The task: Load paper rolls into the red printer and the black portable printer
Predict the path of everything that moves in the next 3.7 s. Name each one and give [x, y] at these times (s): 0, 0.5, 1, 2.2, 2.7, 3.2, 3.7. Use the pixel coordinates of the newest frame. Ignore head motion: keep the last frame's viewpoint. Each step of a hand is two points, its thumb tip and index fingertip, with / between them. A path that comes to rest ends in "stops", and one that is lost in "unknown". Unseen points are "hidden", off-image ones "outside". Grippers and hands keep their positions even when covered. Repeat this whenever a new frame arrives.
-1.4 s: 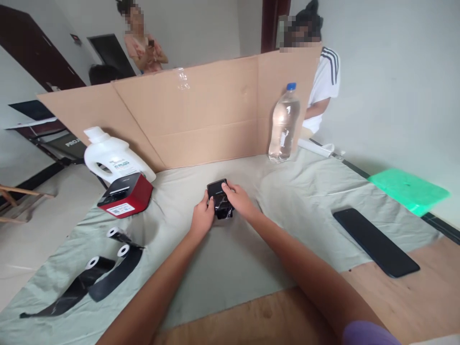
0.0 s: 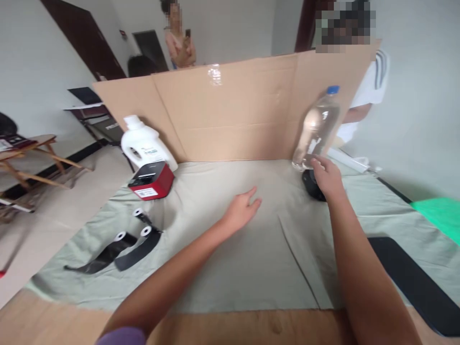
red printer with black lid: [152, 181] [152, 181] [154, 179] [227, 196] stops
left hand: [259, 199]/[255, 188] [130, 184]/[131, 185] [140, 180]/[141, 177] [220, 211]/[208, 191] [220, 212]/[214, 196] stops
right hand: [311, 161]/[309, 159] [168, 197]/[170, 183] unknown

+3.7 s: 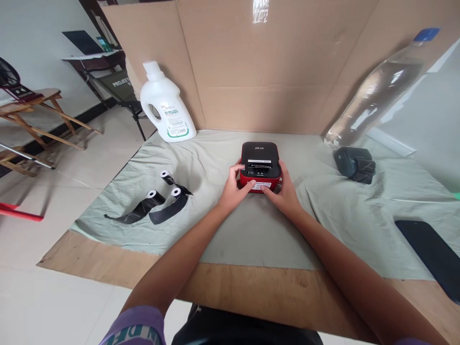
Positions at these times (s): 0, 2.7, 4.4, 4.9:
right hand: [262, 187]/[279, 160] [264, 152]/[259, 154] [183, 155]/[186, 147] [165, 178]/[161, 174]

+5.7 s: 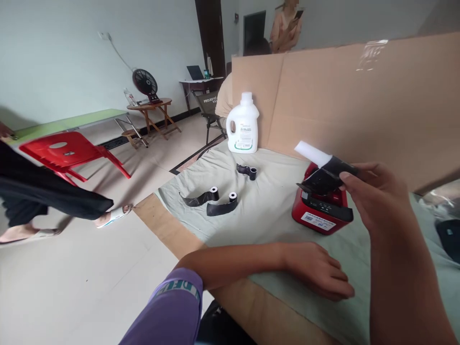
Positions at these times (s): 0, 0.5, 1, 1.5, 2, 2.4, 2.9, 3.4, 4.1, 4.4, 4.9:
black paper roll with white core: [327, 166] [308, 187] [307, 187] [309, 188] [333, 196] [323, 195] hidden hidden hidden hidden hidden
small black paper roll: [251, 172] [251, 172] [251, 172] [251, 172] [251, 172] [251, 172] [251, 172] [251, 172] [252, 178] [251, 186] [249, 189]
left hand: [347, 302]/[337, 296] [313, 163]/[317, 159] [309, 171]/[313, 168] [304, 174]/[304, 181] [314, 201]/[323, 191] [320, 214]/[334, 211] [318, 215]/[330, 215] [306, 204]/[317, 197] [254, 177]/[257, 174] [253, 189]/[256, 182] [307, 190]/[306, 186]
right hand: [338, 173]/[353, 171] [308, 187]/[310, 182] [310, 188]/[310, 183] [310, 185]/[303, 171] [338, 194]/[330, 188] [326, 195]/[319, 190] [360, 171]/[355, 172] [353, 197]/[352, 186] [349, 201]/[350, 187] [347, 202]/[349, 188] [345, 203]/[348, 186]

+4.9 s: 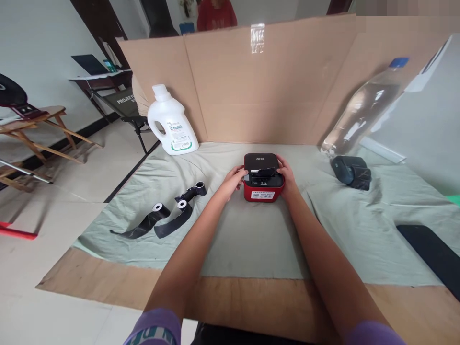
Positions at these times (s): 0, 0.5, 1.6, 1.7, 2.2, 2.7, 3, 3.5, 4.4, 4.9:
black portable printer: [350, 171] [350, 171] [350, 171] [350, 171] [350, 172] [323, 172] [266, 179] [263, 189] stops
red printer with black lid: [262, 177] [263, 178] [183, 156] stops
left hand: [247, 171]/[247, 167] [249, 176]/[251, 168] [166, 150]/[168, 149] [155, 148]/[155, 142] [289, 242]/[296, 226] [295, 266]/[302, 242] [295, 267]/[301, 245] [291, 261]/[297, 249] [251, 182]/[250, 186] [251, 184]/[249, 187]
right hand: [276, 170]/[275, 156] [277, 182]/[276, 168] [190, 168]/[194, 150] [213, 174]/[215, 158] [357, 172]/[367, 165] [314, 175]/[339, 158] [259, 188]/[278, 164] [263, 175]/[280, 161] [275, 175]/[275, 165] [275, 174]/[275, 166]

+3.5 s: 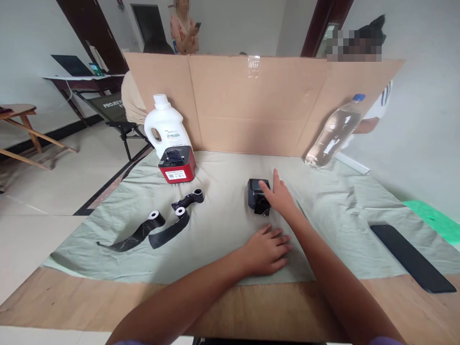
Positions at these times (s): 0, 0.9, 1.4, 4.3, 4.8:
left hand: [288, 262]/[292, 251] [247, 190]/[246, 193] [247, 191]/[245, 194] [270, 224]/[258, 202] unknown
right hand: [259, 183]/[273, 170] [269, 183]/[268, 174] [270, 182]/[268, 175] [201, 211]/[201, 208] [152, 221]/[150, 218]

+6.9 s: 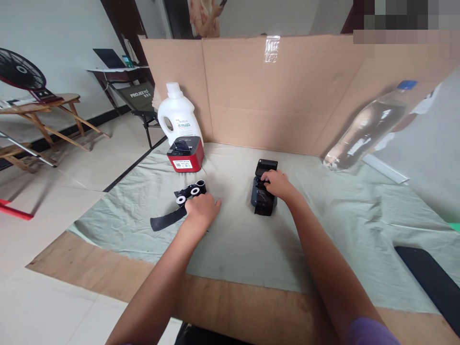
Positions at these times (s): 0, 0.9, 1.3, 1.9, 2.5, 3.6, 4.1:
black portable printer: [263, 190] [264, 190] [264, 190] [264, 192] [264, 194] [313, 184] [348, 189]
left hand: [220, 201]/[208, 203] [200, 195]/[190, 189] [227, 200]/[220, 197] [249, 200]/[250, 198] [253, 183]/[254, 180] [303, 176]/[301, 171] [343, 180]/[336, 175]
right hand: [268, 184]/[261, 182] [274, 176]/[268, 174] [275, 170]/[274, 161] [275, 168]/[276, 166] [272, 185]/[270, 178] [330, 173]/[314, 179] [373, 181]/[355, 180]

